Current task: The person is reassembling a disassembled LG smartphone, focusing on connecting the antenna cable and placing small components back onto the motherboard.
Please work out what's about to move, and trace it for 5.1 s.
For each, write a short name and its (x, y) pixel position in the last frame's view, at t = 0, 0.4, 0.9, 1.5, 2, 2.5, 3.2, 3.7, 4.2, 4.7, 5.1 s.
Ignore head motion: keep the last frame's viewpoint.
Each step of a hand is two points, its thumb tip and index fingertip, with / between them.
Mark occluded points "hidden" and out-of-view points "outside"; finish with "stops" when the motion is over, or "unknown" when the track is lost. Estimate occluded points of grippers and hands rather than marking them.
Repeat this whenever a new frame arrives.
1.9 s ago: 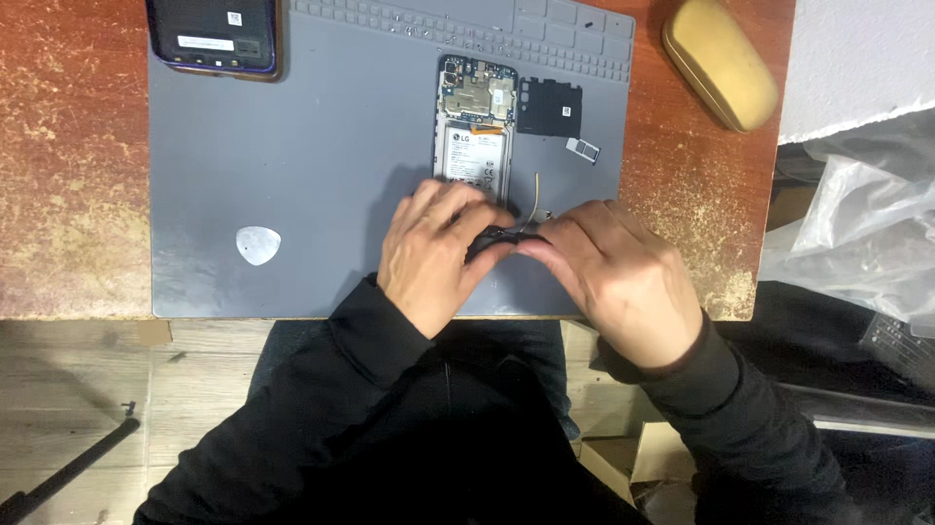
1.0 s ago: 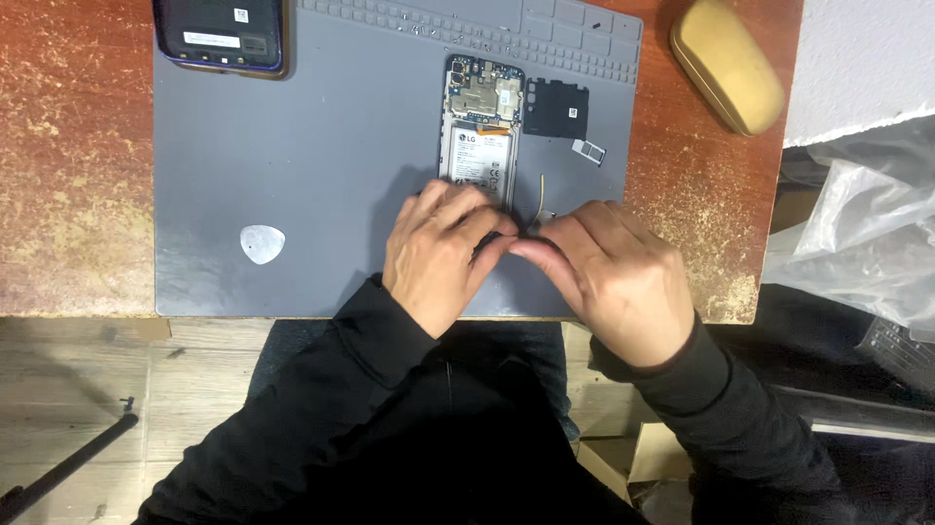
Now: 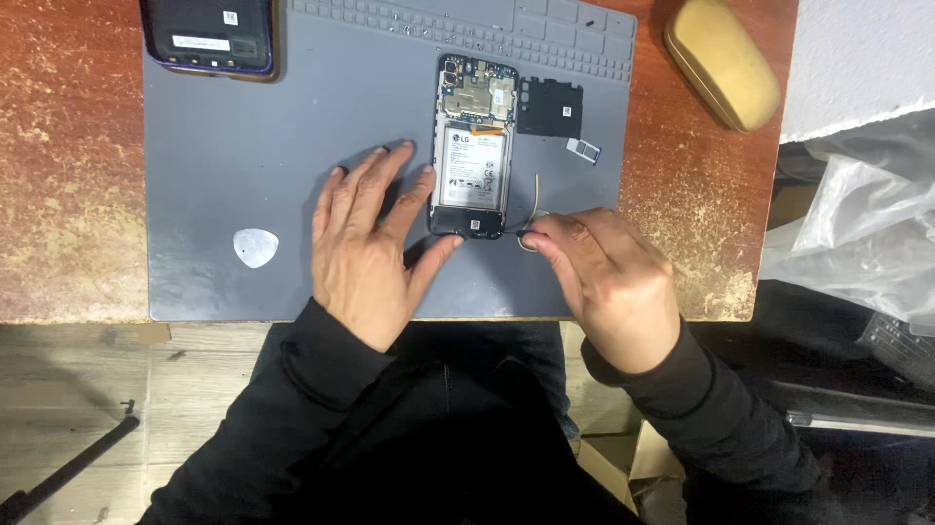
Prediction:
small black precision screwdriver: (523, 235) (600, 226) (613, 241) (617, 243) (593, 240) (585, 231) (587, 232) (573, 226) (563, 219) (559, 218) (553, 223)
left hand: (460, 234)/(429, 176) (472, 238)/(444, 172) (525, 199)/(523, 206) (503, 171)/(500, 178) (483, 189)/(487, 189) (492, 190)/(492, 192) (503, 211)/(499, 206) (500, 206)/(504, 199) (501, 211)/(507, 199) stops
right hand: (529, 236)/(540, 228) (620, 222)/(620, 222) (626, 242)/(627, 245) (633, 244)/(636, 247) (609, 241)/(611, 244) (598, 235)/(604, 235) (600, 234)/(604, 236) (584, 230)/(592, 230) (574, 224)/(579, 221) (571, 224)/(575, 224) (564, 231)/(568, 228)

